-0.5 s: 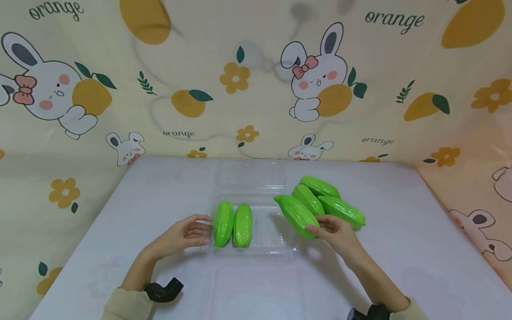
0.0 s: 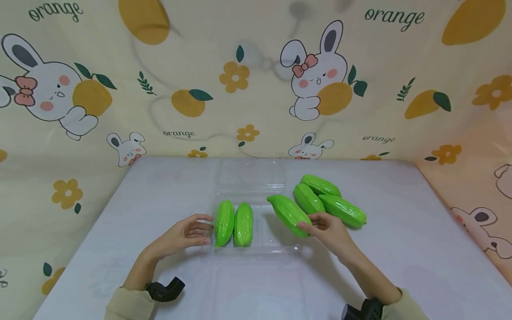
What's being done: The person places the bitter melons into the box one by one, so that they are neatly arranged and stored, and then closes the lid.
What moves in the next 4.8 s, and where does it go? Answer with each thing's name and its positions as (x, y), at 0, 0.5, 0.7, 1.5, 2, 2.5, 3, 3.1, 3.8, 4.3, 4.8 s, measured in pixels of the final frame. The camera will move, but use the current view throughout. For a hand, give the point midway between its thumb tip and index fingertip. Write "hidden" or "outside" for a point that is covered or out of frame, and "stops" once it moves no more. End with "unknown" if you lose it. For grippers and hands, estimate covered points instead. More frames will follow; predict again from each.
green bitter melon: (290, 215) (282, 214) (277, 213) (269, 213) (267, 214) (265, 215) (264, 221) (263, 222) stops
right hand: (306, 222) (298, 220) (293, 219) (282, 219) (279, 220) (277, 221) (273, 227) (272, 228) (272, 229) (279, 228) (290, 228)

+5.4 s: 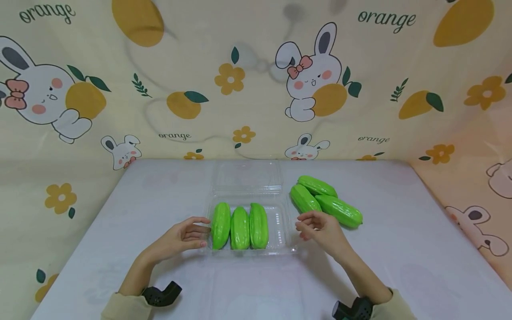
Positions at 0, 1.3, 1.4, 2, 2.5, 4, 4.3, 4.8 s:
right hand: (302, 223) (336, 206) (337, 206) (347, 203) (347, 204) (346, 208) (347, 208) (342, 209)

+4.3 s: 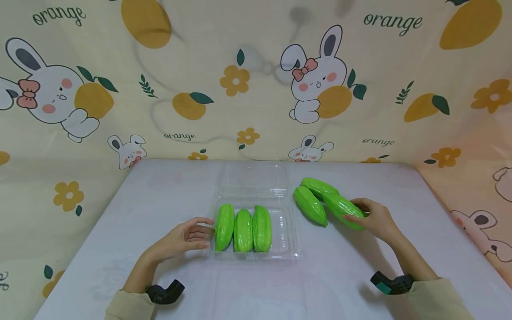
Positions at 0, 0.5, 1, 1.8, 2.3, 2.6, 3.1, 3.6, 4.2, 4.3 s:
green bitter melon: (344, 211) (339, 210) (332, 213) (317, 221) (308, 223) (302, 221) (291, 221) (285, 221) stops
right hand: (351, 210) (346, 211) (338, 212) (325, 222) (317, 223) (311, 222) (300, 222) (292, 221) (288, 218) (288, 218)

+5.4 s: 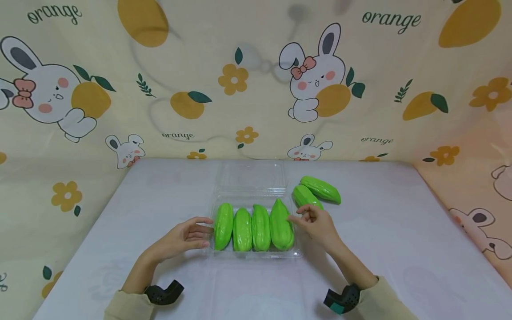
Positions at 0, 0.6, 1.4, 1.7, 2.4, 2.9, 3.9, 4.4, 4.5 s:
right hand: (298, 215) (317, 206) (324, 200) (323, 201) (318, 204) stops

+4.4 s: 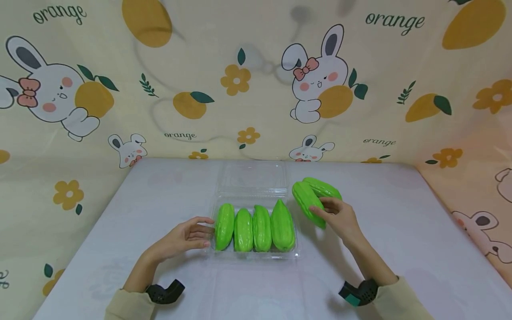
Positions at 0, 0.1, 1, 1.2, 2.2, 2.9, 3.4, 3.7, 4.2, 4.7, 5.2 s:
green bitter melon: (309, 204) (308, 204) (297, 210) (294, 210) (277, 214) (259, 217) (250, 215) (245, 215) (239, 216) (234, 216) (231, 217)
right hand: (319, 202) (319, 203) (308, 207) (306, 208) (290, 212) (271, 218) (262, 217) (257, 216) (249, 215) (243, 215) (240, 215)

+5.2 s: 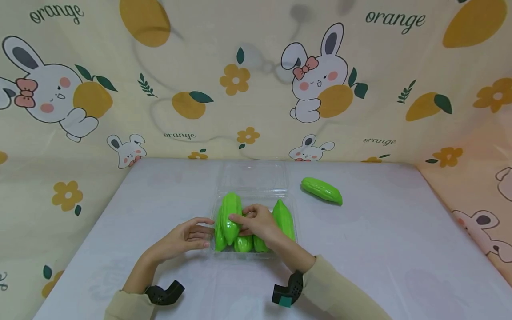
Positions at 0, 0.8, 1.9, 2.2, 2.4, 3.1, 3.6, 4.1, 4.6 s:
green bitter melon: (283, 225) (283, 225) (283, 225) (283, 225) (283, 225) (283, 225) (283, 225) (289, 230) (292, 231)
green bitter melon: (231, 218) (232, 222) (232, 222) (232, 222) (232, 222) (232, 222) (232, 222) (237, 225) (240, 225)
right hand: (240, 215) (242, 218) (256, 217) (262, 215) (269, 212) (290, 207) (303, 205) (320, 199) (333, 194)

